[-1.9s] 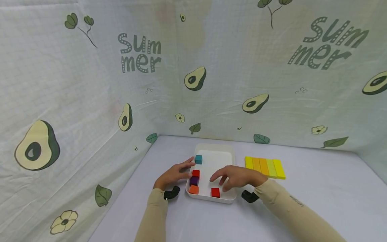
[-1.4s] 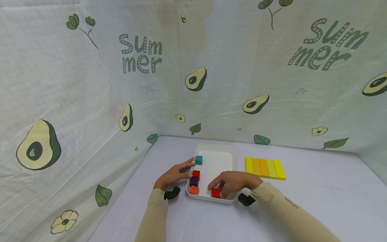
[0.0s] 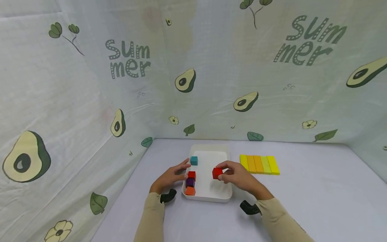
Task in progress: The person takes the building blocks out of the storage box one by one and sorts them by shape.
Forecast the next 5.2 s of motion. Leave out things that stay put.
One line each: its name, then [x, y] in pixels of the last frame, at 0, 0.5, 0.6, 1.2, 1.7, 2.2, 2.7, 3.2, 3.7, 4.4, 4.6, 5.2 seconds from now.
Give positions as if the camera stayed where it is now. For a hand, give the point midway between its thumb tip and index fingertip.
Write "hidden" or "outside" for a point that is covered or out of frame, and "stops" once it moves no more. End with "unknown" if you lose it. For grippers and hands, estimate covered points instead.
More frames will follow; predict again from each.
red cube block: [217, 173] [233, 168] [236, 168] [245, 172] [247, 177] [247, 178] stops
right hand: [219, 175] [236, 169] [239, 169] [248, 173] [249, 178] [249, 179] [248, 181] [248, 181] [248, 181] [249, 170] [238, 164] [210, 160]

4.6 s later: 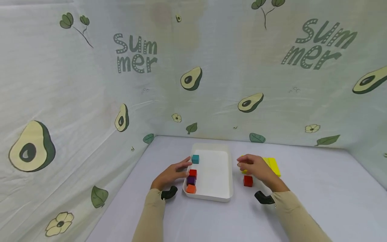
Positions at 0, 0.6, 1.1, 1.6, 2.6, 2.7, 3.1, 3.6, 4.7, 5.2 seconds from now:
teal cube block: [195, 159] [195, 159] [195, 159] [197, 159] [206, 156] [209, 156] [221, 159] [235, 162] [256, 169] [259, 172]
right hand: [240, 164] [213, 159] [205, 160] [200, 159] [209, 156] [211, 157] [223, 158] [237, 162] [260, 169] [263, 173]

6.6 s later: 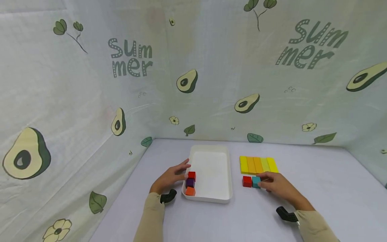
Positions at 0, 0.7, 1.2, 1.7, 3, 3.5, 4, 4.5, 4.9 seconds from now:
right hand: [260, 183] [259, 184] [258, 183] [259, 177] [208, 165] [198, 171] [194, 176] stops

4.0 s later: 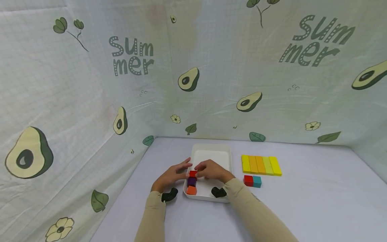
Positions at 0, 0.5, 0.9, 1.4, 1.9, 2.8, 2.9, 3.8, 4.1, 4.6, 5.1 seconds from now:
red cube block: [193, 173] [193, 174] [194, 173] [200, 169] [203, 166] [218, 164] [220, 164] [235, 165] [239, 166] [247, 166] [257, 168]
right hand: [196, 175] [195, 177] [196, 176] [203, 172] [205, 167] [222, 163] [223, 163] [239, 165] [243, 165] [253, 166] [263, 167]

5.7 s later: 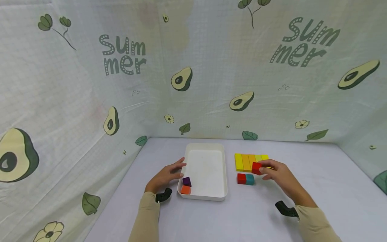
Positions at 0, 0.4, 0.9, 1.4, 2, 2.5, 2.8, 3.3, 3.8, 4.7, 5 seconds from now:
red cube block: [256, 168] [259, 171] [259, 177] [258, 180] stops
right hand: [261, 167] [264, 171] [265, 176] [264, 180] [263, 180] [263, 180] [263, 180] [263, 179] [265, 174] [213, 168] [198, 177]

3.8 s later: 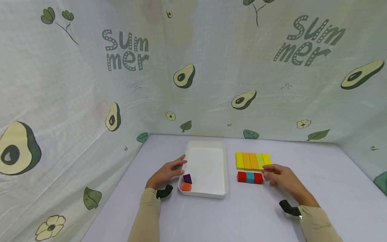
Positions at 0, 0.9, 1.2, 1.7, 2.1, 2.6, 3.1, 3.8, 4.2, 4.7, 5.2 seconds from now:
orange cube block: [186, 187] [186, 187] [186, 187] [186, 187] [186, 187] [187, 189] [190, 188] [188, 189] [189, 188] [193, 188] [194, 187]
right hand: [266, 173] [215, 166] [199, 175] [190, 185] [189, 184] [188, 186] [193, 186] [192, 189] [191, 185] stops

